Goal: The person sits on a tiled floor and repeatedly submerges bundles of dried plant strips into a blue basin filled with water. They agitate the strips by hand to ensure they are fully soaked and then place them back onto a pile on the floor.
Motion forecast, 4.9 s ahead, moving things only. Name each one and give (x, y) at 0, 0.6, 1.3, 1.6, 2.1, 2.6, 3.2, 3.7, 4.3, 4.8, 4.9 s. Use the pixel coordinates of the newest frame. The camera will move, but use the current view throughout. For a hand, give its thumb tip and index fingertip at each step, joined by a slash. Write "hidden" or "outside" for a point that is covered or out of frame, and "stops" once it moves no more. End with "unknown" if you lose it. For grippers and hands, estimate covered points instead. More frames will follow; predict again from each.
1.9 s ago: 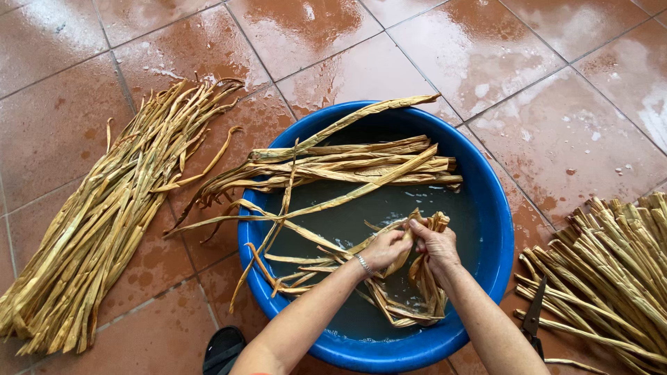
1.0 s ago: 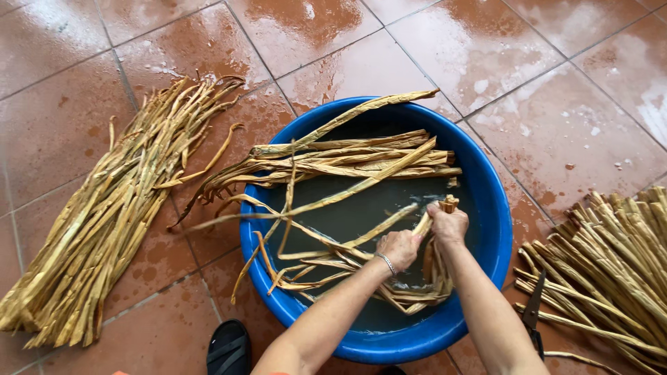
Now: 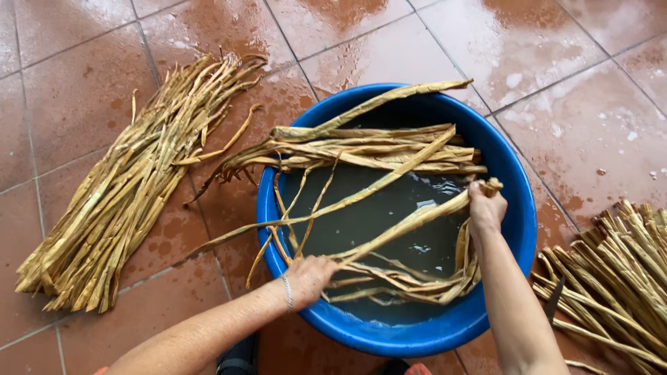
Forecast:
thick bundle of dried plant strips: (464, 266) (456, 282) (445, 275) (451, 270) (456, 258) (459, 225) (484, 193) (434, 219) (464, 218) (470, 219) (471, 218)
left hand: (323, 277)/(329, 271) (423, 209)/(413, 203) (426, 211)/(424, 217) (427, 230)/(420, 235) (355, 267)/(349, 268) (482, 205)/(472, 154) (431, 236)/(430, 232) (371, 248)/(369, 242) (393, 240)/(386, 235) (409, 247)/(406, 252) (409, 247)/(406, 251)
right hand: (473, 181)/(476, 183) (439, 204)/(444, 208) (429, 197)/(431, 201) (449, 181)/(453, 187) (476, 170)/(477, 176) (500, 132)/(489, 142) outside/(653, 98) (550, 160)/(595, 149) (423, 233)/(417, 221) (432, 223)/(434, 224) (435, 221)/(439, 223)

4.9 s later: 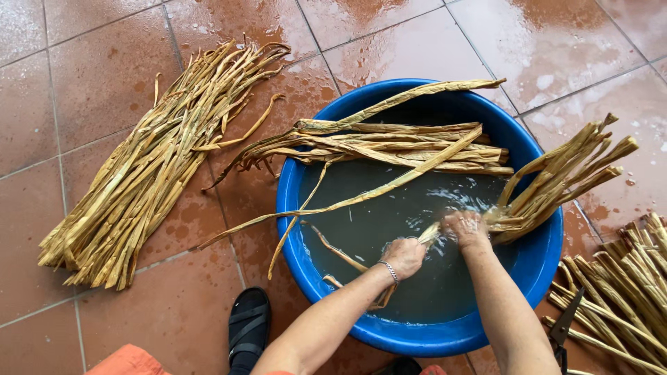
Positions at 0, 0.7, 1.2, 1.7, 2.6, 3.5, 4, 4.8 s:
thick bundle of dried plant strips: (490, 224) (502, 221) (493, 229) (501, 241) (485, 238) (415, 254) (401, 227) (370, 248)
left hand: (424, 250)/(420, 254) (384, 246)/(374, 246) (393, 229)/(389, 240) (384, 245)/(378, 252) (440, 213)/(423, 202) (386, 252)/(394, 243) (355, 226)/(360, 219) (409, 252)/(410, 237)
right hand: (451, 225)/(455, 226) (463, 225)/(459, 213) (404, 230)/(404, 224) (430, 205)/(437, 212) (385, 263)/(375, 238) (456, 269)/(429, 225) (465, 236)/(460, 229) (446, 248)/(441, 219)

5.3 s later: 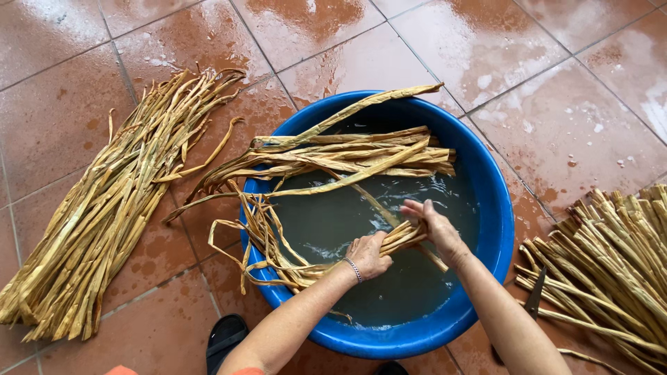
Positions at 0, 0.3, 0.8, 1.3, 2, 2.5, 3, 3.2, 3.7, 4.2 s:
thick bundle of dried plant strips: (331, 267) (326, 272) (324, 268) (320, 263) (350, 194) (277, 160) (215, 155) (185, 150) (111, 140) (120, 138)
left hand: (387, 258)/(384, 241) (391, 256)/(387, 241) (381, 254)/(378, 250) (373, 257)/(373, 240) (395, 181)/(388, 176) (317, 62)/(325, 94) (192, 50)/(221, 82) (141, 52)/(177, 79) outside/(34, 80) (68, 130)/(93, 139)
right hand: (423, 204)/(404, 206) (402, 250)/(380, 216) (389, 239)/(393, 238) (398, 246)/(399, 242) (403, 163)/(408, 102) (316, 174)/(331, 106) (256, 184)/(262, 198) (242, 198)/(252, 213) (258, 211)/(267, 218) (322, 129)/(326, 124)

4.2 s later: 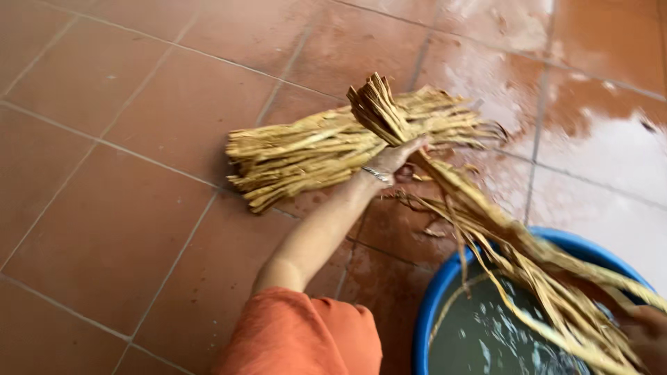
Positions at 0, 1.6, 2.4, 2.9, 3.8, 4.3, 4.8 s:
thick bundle of dried plant strips: (469, 198) (354, 119) (374, 137) hidden hidden hidden hidden
thin bunch of dried plant strips: hidden hidden (572, 348) outside outside outside outside
left hand: (423, 138)/(425, 154) (329, 152)/(331, 130) (547, 364)/(544, 347) outside outside outside outside
right hand: (599, 327)/(605, 324) (543, 314)/(552, 321) outside outside outside outside outside

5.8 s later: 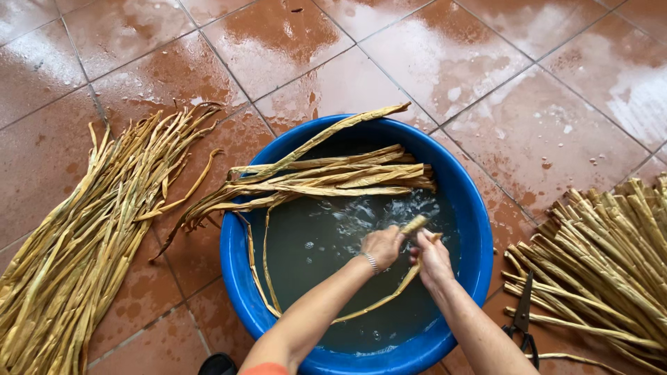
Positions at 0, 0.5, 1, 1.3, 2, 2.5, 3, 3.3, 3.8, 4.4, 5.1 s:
thin bunch of dried plant strips: (388, 298) (381, 296) (390, 288) (382, 251) (401, 278) (416, 298) (403, 311) (393, 309) (378, 319) (385, 293) (426, 251)
left hand: (402, 238)/(399, 240) (384, 237)/(388, 247) (397, 244)/(395, 247) (383, 248)/(379, 251) (348, 296)/(342, 295) (319, 316)/(320, 311) (365, 267)/(369, 255) (358, 231)/(358, 231) (384, 244)/(384, 254) (378, 282)/(374, 287) (308, 253)/(314, 247)
right hand: (421, 233)/(415, 230) (387, 229)/(377, 231) (406, 223)/(398, 225) (408, 187)/(406, 191) unknown

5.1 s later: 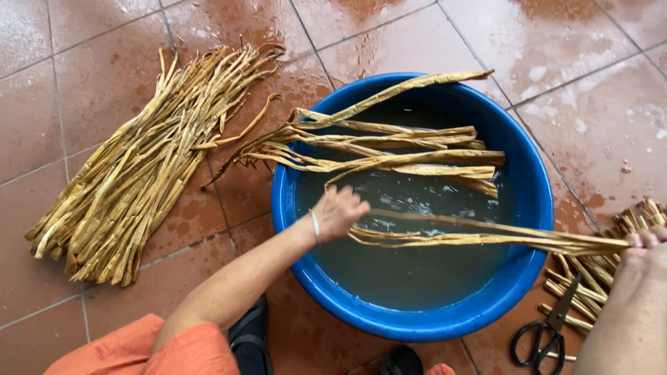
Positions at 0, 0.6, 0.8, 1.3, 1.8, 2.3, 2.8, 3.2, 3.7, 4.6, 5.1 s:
thin bunch of dried plant strips: (479, 237) (434, 284) (414, 289) (417, 282) (433, 297) (422, 288) (451, 264) (454, 253) (442, 270) (438, 297) (434, 296)
left hand: (355, 217)/(362, 213) (344, 274)/(349, 266) (374, 236)/(380, 233) (414, 220)/(424, 192) (437, 217)/(435, 221) (453, 222)/(444, 227) (433, 243)/(426, 241) (400, 238)/(393, 239) (337, 240)/(335, 237) (400, 226)/(396, 223) (436, 215)/(435, 224)
right hand: (663, 222)/(654, 229) (476, 196)/(481, 195) (478, 181)/(470, 190) (459, 201)/(463, 204) (441, 208)/(441, 212) (472, 194)/(464, 199) (578, 180)/(565, 191) (648, 207)/(637, 209) (596, 191)/(581, 205) (471, 203)/(465, 206) (441, 213)/(434, 211)

